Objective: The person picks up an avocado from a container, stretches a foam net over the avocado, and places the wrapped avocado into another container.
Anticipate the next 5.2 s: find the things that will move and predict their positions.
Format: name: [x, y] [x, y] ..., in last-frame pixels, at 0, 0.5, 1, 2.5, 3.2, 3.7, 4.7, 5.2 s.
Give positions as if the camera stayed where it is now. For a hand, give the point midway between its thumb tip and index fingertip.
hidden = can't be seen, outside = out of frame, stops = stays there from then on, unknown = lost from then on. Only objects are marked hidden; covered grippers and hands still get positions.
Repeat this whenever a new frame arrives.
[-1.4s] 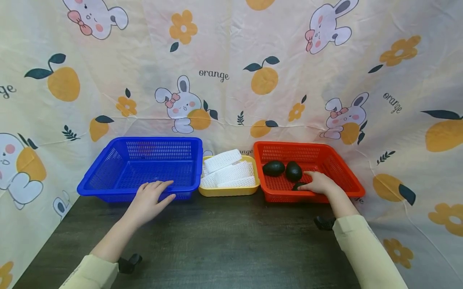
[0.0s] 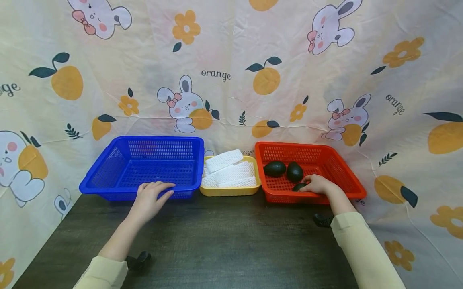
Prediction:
dark green avocado: [300, 187] [300, 187] [299, 186] [299, 176] [291, 177] [283, 184] [271, 202] [262, 215]
right hand: [300, 189] [299, 188] [299, 186] [298, 176] [288, 177] [279, 184] [266, 205] [259, 217]

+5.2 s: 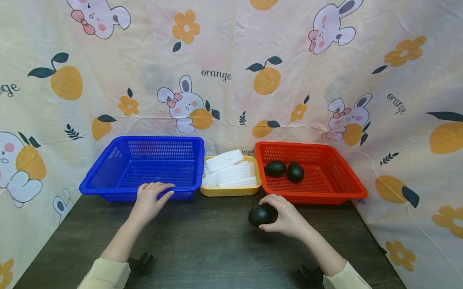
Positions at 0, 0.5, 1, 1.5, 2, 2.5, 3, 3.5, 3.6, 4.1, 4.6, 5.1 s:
dark green avocado: [263, 215] [259, 224] [259, 226] [259, 225] [257, 224] stops
left hand: [173, 190] [173, 190] [173, 189] [173, 190] [173, 190] [173, 190] [173, 190] [173, 190] [173, 190] [180, 182] [198, 177] [214, 176]
right hand: [259, 218] [256, 226] [256, 228] [255, 225] [253, 224] [253, 223] [252, 222] [255, 221] [255, 219] [257, 206] [257, 187] [253, 178]

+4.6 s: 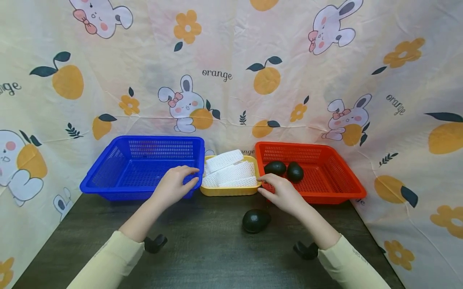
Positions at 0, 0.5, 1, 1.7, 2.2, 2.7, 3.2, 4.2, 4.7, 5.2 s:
left hand: [198, 177] [214, 175] [225, 177] [230, 181] [232, 183] [231, 184] [230, 179] [230, 171] [228, 175] [227, 185]
right hand: [257, 187] [253, 177] [246, 176] [243, 178] [243, 180] [244, 180] [243, 176] [244, 168] [246, 170] [247, 180]

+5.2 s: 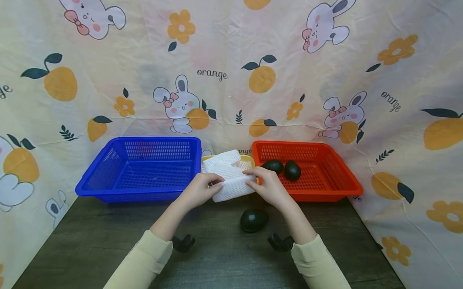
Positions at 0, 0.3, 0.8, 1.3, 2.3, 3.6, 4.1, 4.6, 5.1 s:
white foam net sleeve: [234, 189] [232, 195] [230, 201] [228, 201] [221, 197] [223, 195] [219, 198] [215, 197] [218, 202]
left hand: [224, 185] [222, 192] [218, 198] [216, 198] [210, 190] [221, 198] [215, 197] [207, 192] [216, 195]
right hand: [244, 179] [245, 184] [248, 193] [246, 197] [239, 205] [239, 199] [238, 203] stops

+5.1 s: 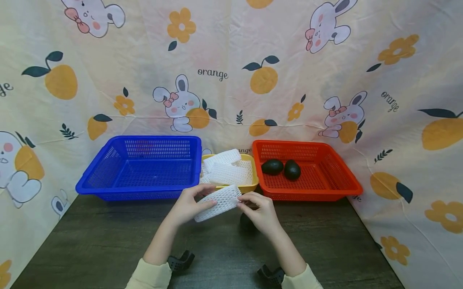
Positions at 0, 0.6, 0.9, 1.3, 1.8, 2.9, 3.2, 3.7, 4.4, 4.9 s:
dark green avocado: [249, 222] [249, 222] [249, 222] [249, 222] [249, 222] [252, 221] [252, 222] [252, 221] [253, 215] [255, 210]
right hand: [236, 204] [238, 204] [240, 201] [246, 200] [249, 210] [248, 220] [247, 220] [247, 219] [247, 214] [250, 207]

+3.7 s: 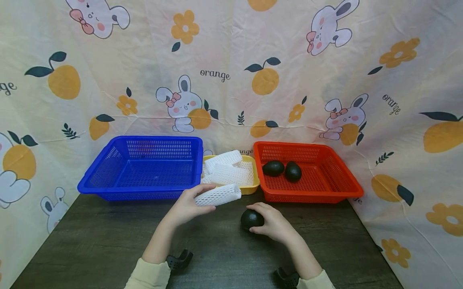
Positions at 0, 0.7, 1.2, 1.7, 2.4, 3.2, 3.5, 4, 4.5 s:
dark green avocado: [253, 220] [254, 214] [256, 208] [260, 202] [264, 193] [265, 188] [262, 187] [256, 189] [252, 192]
right hand: [248, 219] [248, 214] [251, 207] [257, 202] [263, 193] [266, 186] [266, 185] [262, 188] [258, 190]

